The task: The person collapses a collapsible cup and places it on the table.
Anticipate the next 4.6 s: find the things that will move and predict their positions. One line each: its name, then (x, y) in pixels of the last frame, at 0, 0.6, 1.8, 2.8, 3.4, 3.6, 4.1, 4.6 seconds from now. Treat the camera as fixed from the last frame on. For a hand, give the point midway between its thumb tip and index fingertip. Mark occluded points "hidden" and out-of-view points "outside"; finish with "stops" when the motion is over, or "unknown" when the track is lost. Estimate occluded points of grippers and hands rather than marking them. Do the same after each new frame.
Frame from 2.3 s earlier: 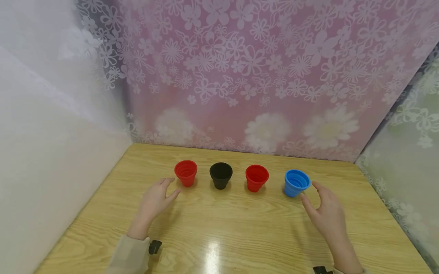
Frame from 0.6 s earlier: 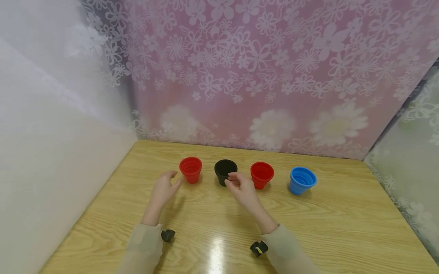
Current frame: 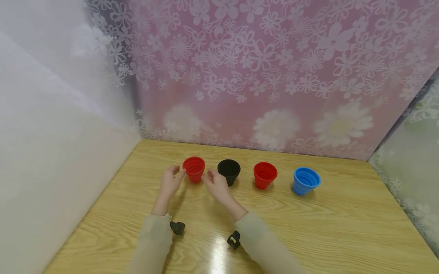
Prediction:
red collapsible cup: (194, 169) (194, 169) (205, 165) (244, 174) (249, 179) (249, 180) (248, 185) (248, 185)
left hand: (188, 168) (190, 167) (204, 166) (239, 169) (244, 170) (245, 169) (245, 171) (247, 173)
right hand: (210, 172) (207, 167) (217, 169) (261, 171) (266, 169) (266, 169) (261, 174) (261, 175)

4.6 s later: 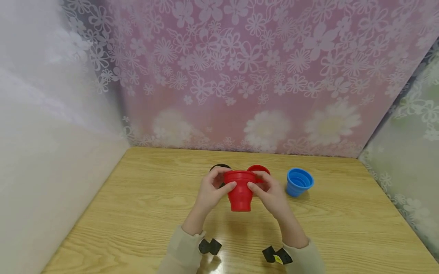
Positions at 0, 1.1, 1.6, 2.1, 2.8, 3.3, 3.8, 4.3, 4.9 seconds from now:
red collapsible cup: (240, 190) (240, 195) (240, 194) (242, 191) (242, 188) (238, 185) (234, 179) (240, 179) (241, 179)
left hand: (238, 177) (241, 181) (240, 180) (237, 181) (235, 177) (234, 174) (230, 170) (235, 173) (237, 175)

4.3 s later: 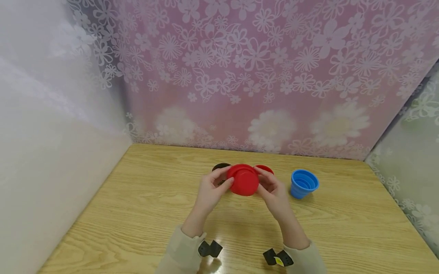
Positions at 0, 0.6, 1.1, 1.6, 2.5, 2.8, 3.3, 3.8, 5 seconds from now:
red collapsible cup: (244, 180) (245, 179) (237, 173) (236, 170) (239, 173) (240, 175) (240, 175) (240, 172) (242, 181)

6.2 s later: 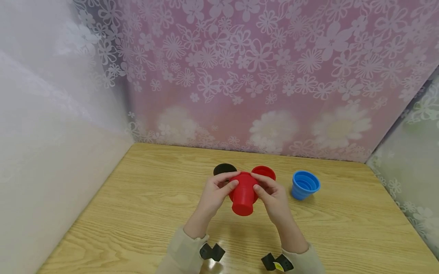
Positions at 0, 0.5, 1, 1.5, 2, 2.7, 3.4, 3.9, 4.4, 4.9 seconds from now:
red collapsible cup: (244, 193) (244, 193) (243, 194) (243, 194) (243, 193) (243, 192) (242, 191) (246, 189) (249, 187) (246, 184)

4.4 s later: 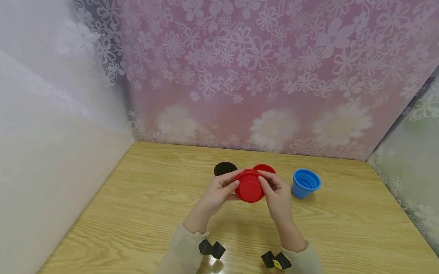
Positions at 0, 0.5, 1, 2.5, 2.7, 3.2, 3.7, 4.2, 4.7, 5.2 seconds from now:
red collapsible cup: (250, 186) (246, 183) (245, 185) (246, 183) (246, 183) (253, 181) (252, 180) (246, 178) (243, 177) (243, 177)
left hand: (248, 176) (244, 175) (245, 178) (246, 175) (246, 175) (249, 179) (248, 178) (243, 174) (239, 171) (239, 171)

